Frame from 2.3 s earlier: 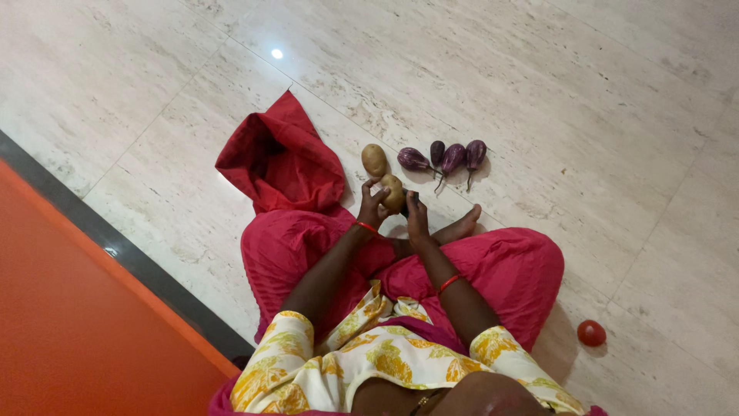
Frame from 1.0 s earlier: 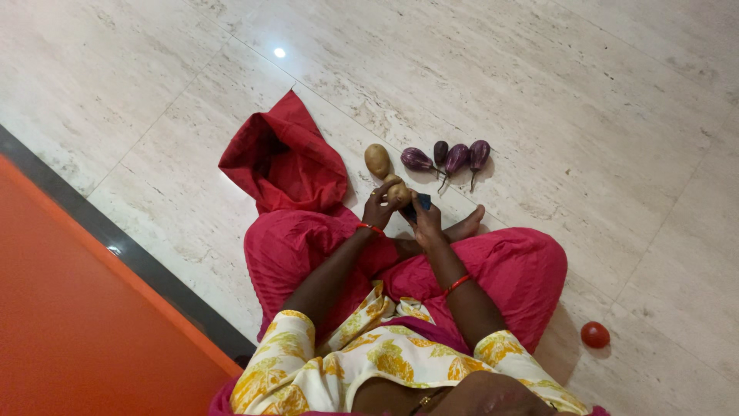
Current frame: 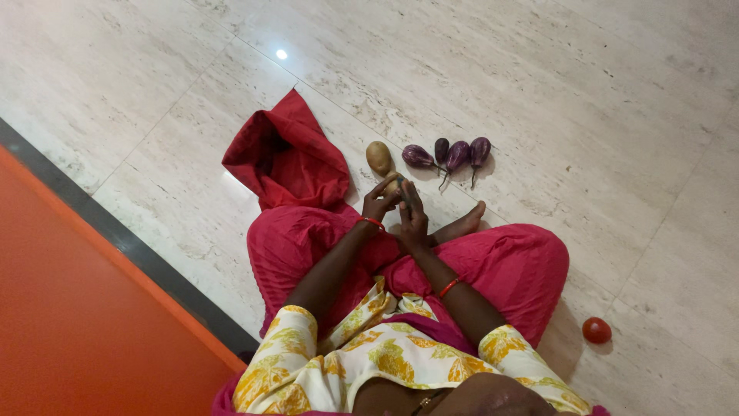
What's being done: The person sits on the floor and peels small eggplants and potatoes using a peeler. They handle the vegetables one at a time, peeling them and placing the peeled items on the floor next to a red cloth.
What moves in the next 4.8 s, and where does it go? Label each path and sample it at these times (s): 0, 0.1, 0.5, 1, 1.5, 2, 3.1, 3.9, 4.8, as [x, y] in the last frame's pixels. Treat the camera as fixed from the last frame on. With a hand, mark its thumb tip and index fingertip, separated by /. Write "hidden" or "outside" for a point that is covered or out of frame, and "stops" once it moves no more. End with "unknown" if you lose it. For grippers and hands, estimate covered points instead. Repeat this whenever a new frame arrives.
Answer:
medium brown potato: [391, 190] [392, 190] [406, 201] [389, 185] [398, 188] [391, 192] [395, 195] [393, 189] [380, 190]
left hand: [398, 191]/[394, 176] [399, 194]/[396, 178] [402, 198]/[397, 182] [374, 179]/[385, 178] [394, 189]/[388, 189] [398, 195]/[398, 188] [389, 186]/[397, 186] [382, 181]/[398, 187] [371, 178]/[395, 178]
right hand: [402, 203]/[405, 184] [402, 202]/[402, 183] [424, 186]/[408, 186] [394, 196]/[403, 178] [409, 190]/[407, 175] [392, 201]/[391, 186] [403, 190]/[399, 178] [408, 185]/[400, 178] [393, 205]/[394, 179]

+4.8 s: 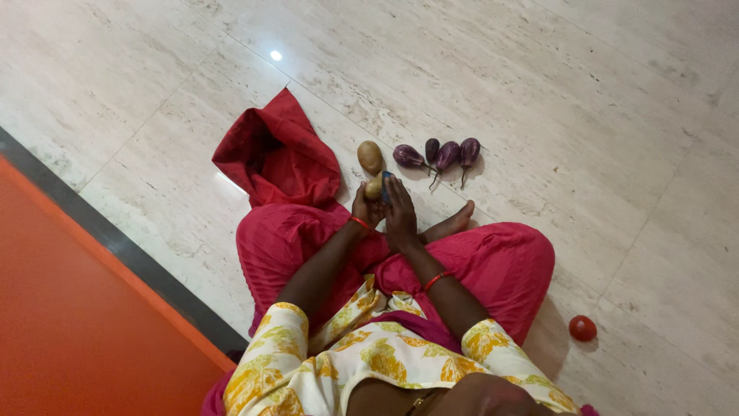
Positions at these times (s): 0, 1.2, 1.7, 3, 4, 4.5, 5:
medium brown potato: [374, 190] [334, 136] [343, 132] [350, 139] stops
folded dark blue cloth: [387, 187] [393, 210] [387, 213] [385, 216] [382, 217] [382, 216] [396, 199]
left hand: [366, 177]/[389, 178] [340, 129]/[326, 120] [356, 127]/[341, 112] [283, 162]/[271, 165] [285, 144]/[266, 124] [284, 166]/[271, 158] [328, 155]/[310, 134]
right hand: [387, 204]/[388, 178] [401, 202]/[397, 206] [395, 206]/[391, 209] [389, 204]/[389, 210] [388, 207]/[389, 214] [388, 206]/[387, 210] [409, 189]/[401, 189]

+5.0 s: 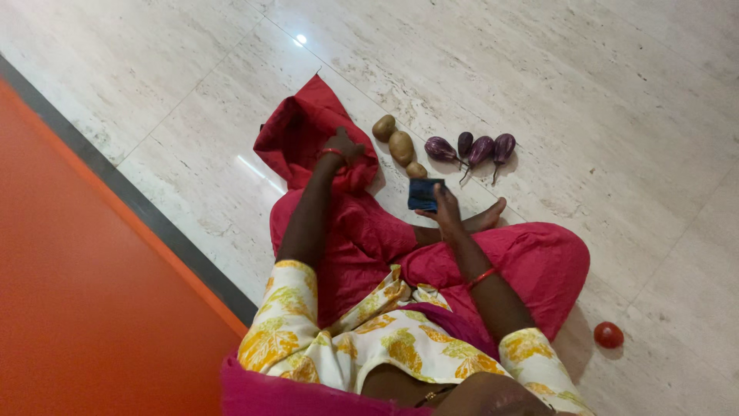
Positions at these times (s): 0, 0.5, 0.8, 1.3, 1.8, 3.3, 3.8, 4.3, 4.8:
folded dark blue cloth: [424, 194] [428, 192] [429, 203] [432, 205] [445, 208] [428, 199] [451, 200] [453, 186] hidden
striped purple eggplant: hidden hidden [422, 201] [419, 203] [413, 198] [419, 196] [444, 185] [436, 190] hidden
left hand: [359, 146]/[342, 124] [421, 192]/[428, 192] [422, 197]/[412, 184] [417, 197]/[415, 180] [415, 193]/[427, 182] [406, 177]/[413, 167] [418, 192]/[423, 183] [422, 193]/[426, 209] [421, 192]/[421, 206]
right hand: [439, 184]/[429, 184] [433, 197]/[426, 178] [434, 207]/[423, 195] [432, 205]/[430, 194] [436, 190]/[436, 201] [413, 201]/[421, 180] [458, 171]/[447, 172] [449, 174]/[443, 173] [412, 195]/[412, 187]

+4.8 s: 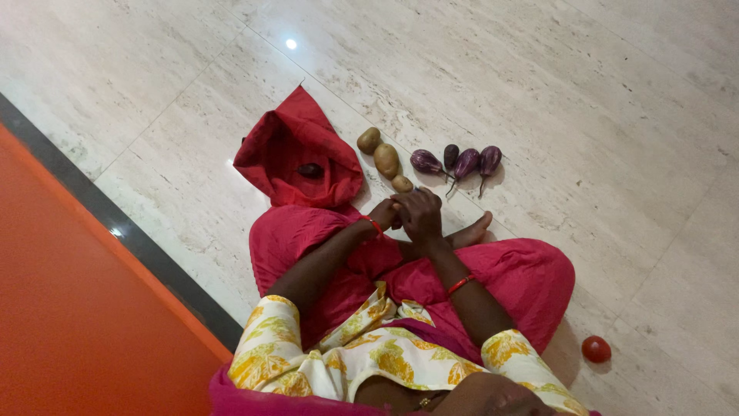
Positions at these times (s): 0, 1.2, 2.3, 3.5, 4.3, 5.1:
folded dark blue cloth: hidden hidden [423, 200] [448, 194] [420, 202] [442, 189]
left hand: [406, 202]/[407, 216] [413, 221]/[415, 226] [410, 202]/[409, 215] [414, 218]/[409, 218] [408, 202]/[404, 218] [416, 214]/[416, 199]
right hand: [396, 205]/[396, 197] [450, 179]/[440, 193] [414, 193]/[415, 191] [440, 183]/[431, 185] [412, 192]/[411, 187] [445, 181]/[428, 185]

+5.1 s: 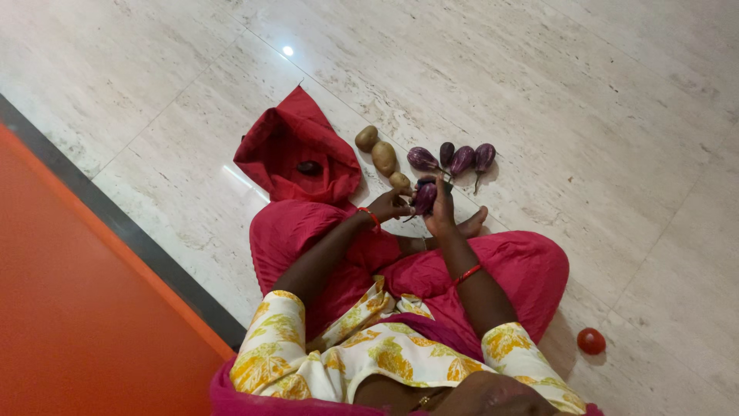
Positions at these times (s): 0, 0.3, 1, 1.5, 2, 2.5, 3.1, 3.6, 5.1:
folded dark blue cloth: [440, 185] [443, 192] [422, 197] [408, 200] [408, 203] [417, 201] [418, 206] [436, 191] [428, 197]
striped purple eggplant: [424, 199] [421, 208] [399, 189] [392, 190] [390, 192] [395, 187] [392, 184] [383, 182] [413, 199]
left hand: [413, 210]/[413, 195] [414, 215]/[414, 196] [385, 178]/[398, 177] [385, 180]/[383, 173] [386, 179]/[384, 170] [389, 174]/[391, 172] [395, 179]/[391, 175] [378, 165]/[391, 175] [398, 189]/[408, 183]
right hand: [442, 177]/[426, 181] [442, 177]/[431, 197] [412, 186]/[408, 178] [411, 201]/[405, 184] [399, 199]/[403, 200] [411, 187]/[411, 199] [410, 192]/[410, 203] [447, 169]/[439, 175] [422, 183]/[415, 195]

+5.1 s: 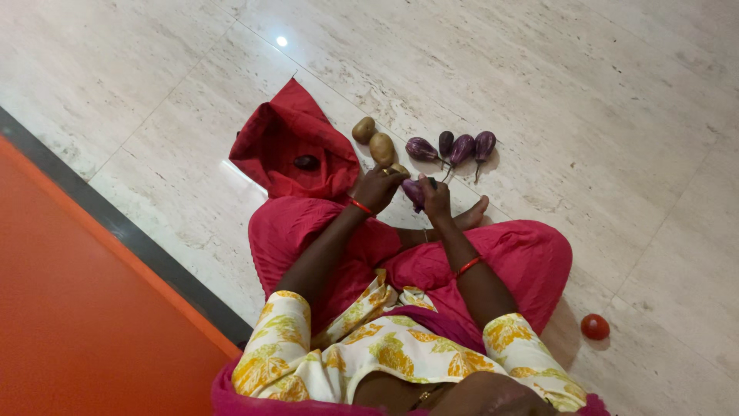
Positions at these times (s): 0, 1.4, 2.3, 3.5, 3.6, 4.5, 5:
folded dark blue cloth: [428, 190] [491, 169] [538, 168] [520, 165] [510, 165] [428, 209] [422, 189]
striped purple eggplant: [413, 192] [422, 165] [456, 127] stops
small dark eggplant: [306, 163] [306, 163] [306, 163] hidden hidden [406, 201] hidden
left hand: [398, 183]/[408, 176] [410, 183]/[418, 183] [464, 153]/[466, 156] [349, 147]/[334, 152] [356, 146]/[339, 150] [417, 192]/[414, 200] [415, 185]/[412, 187]
right hand: [422, 176]/[415, 188] [506, 158]/[491, 149] [572, 155]/[549, 146] [547, 149]/[522, 147] [535, 149]/[512, 147] [417, 208]/[417, 182] [422, 198]/[422, 174]

